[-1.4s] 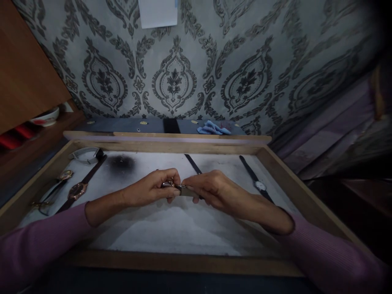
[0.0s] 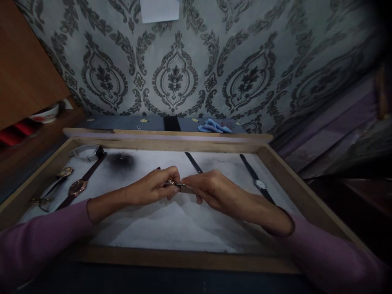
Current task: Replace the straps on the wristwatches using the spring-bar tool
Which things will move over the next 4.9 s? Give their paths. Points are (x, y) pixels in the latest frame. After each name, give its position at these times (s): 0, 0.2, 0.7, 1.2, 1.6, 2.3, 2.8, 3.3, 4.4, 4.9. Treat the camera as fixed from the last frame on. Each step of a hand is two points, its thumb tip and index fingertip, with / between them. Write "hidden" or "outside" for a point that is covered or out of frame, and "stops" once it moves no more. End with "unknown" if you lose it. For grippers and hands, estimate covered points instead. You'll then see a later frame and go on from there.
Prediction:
right hand: (189, 189)/(186, 199) (189, 187)/(188, 199) (186, 184)/(182, 193) (188, 185)/(183, 195) (194, 187)/(186, 198) (197, 188)/(183, 192) (196, 184)/(182, 187) (187, 180)/(180, 183) (186, 181)/(180, 186) (185, 181)/(179, 189)

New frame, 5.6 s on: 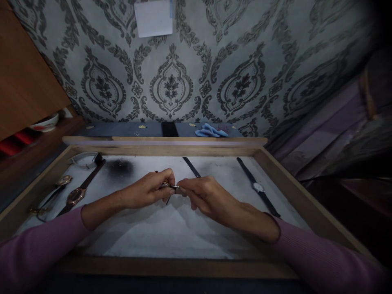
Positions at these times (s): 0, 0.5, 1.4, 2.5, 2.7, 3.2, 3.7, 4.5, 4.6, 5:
right hand: (183, 188)/(185, 203) (183, 189)/(180, 201) (184, 189)/(179, 201) (190, 192)/(183, 202) (188, 191)/(177, 198) (190, 192)/(178, 197) (185, 184)/(180, 186) stops

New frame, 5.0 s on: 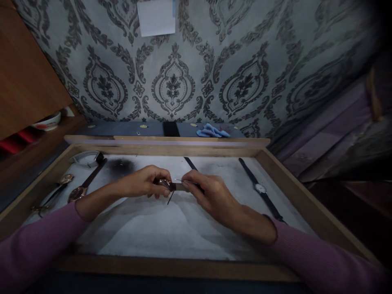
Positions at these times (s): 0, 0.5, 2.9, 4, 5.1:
wristwatch with dark brown leather strap: (165, 185) (165, 189) (168, 190) (238, 187) (248, 190)
left hand: (172, 196)/(170, 192) (167, 190)/(164, 192) (154, 186)/(160, 188) (245, 166)/(239, 162) (258, 204)/(256, 183)
right hand: (184, 183)/(183, 188) (183, 181)/(185, 188) (197, 206)/(194, 205) (274, 218)/(268, 219) (281, 227)/(274, 223)

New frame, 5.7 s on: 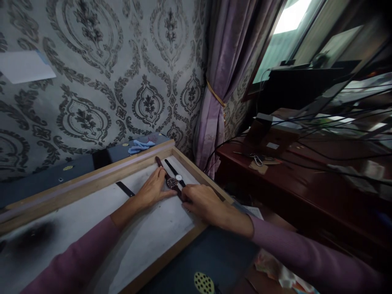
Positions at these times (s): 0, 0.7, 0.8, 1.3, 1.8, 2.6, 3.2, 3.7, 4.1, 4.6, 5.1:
black smartwatch with light grey strap: outside outside outside outside outside outside outside (58, 219) (96, 207) (102, 213) (101, 223)
flat black blade-like strip: (125, 189) (125, 189) (125, 189) (125, 189) (114, 192) stops
left hand: (176, 191)/(171, 179) (168, 189)/(165, 179) (162, 200)/(161, 195) (79, 280)/(86, 278) outside outside outside (21, 249)/(32, 248) (62, 246)/(74, 241) (82, 213)/(89, 217) (83, 214)/(81, 232)
right hand: (186, 202)/(185, 202) (187, 190)/(185, 195) (186, 191)/(182, 195) (128, 196)/(129, 200) (113, 196)/(115, 201) (109, 201)/(113, 202) (108, 196)/(110, 197) (59, 220)/(65, 219) (76, 223)/(86, 214) (71, 234)/(82, 227) (73, 238)/(82, 243)

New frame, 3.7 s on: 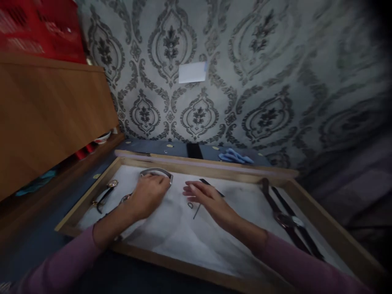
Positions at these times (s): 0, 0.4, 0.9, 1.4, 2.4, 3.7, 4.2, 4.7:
black smartwatch with light grey strap: (170, 179) (197, 189) (197, 196) (193, 203) (190, 210) (189, 204) (190, 206) (191, 207)
left hand: (164, 186)/(164, 189) (203, 207)/(202, 208) (202, 190)/(200, 195) (202, 191)/(193, 201) (198, 200)/(193, 199) (198, 225)/(198, 199) (198, 228)/(197, 194) (200, 233)/(198, 200)
right hand: (191, 185)/(186, 185) (195, 193)/(196, 190) (195, 200)/(196, 199) (191, 203)/(189, 210) (192, 208)/(199, 204) (216, 211)/(218, 215) (201, 193)/(200, 195) (204, 192)/(197, 184)

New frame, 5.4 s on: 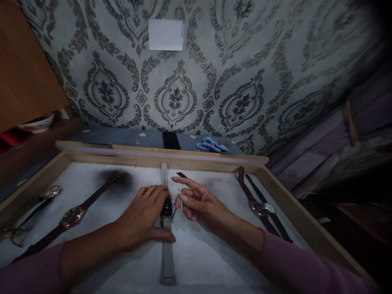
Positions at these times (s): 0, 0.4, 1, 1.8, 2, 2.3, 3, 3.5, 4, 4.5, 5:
thin silver spring-bar tool: (181, 197) (182, 195) (183, 192) (173, 196) (174, 201) (170, 227) (178, 208) (179, 199) stops
black smartwatch with light grey strap: (167, 207) (166, 208) (166, 208) (166, 207) (165, 208) (166, 208) (167, 213) (167, 214) (168, 217) stops
left hand: (175, 243)/(171, 203) (175, 241)/(171, 200) (175, 240)/(171, 201) (174, 244)/(171, 197) (174, 245)/(170, 197) (175, 246)/(172, 196) (173, 247)/(173, 199) (171, 250)/(171, 205) (157, 245)/(169, 228) (154, 250)/(173, 229) (150, 267)/(176, 239)
right hand: (179, 196)/(171, 180) (182, 192)/(175, 177) (182, 192)/(177, 177) (172, 197)/(172, 201) (172, 203)/(170, 208) (171, 228)/(165, 229) (178, 207)/(174, 214) (176, 200)/(174, 206) stops

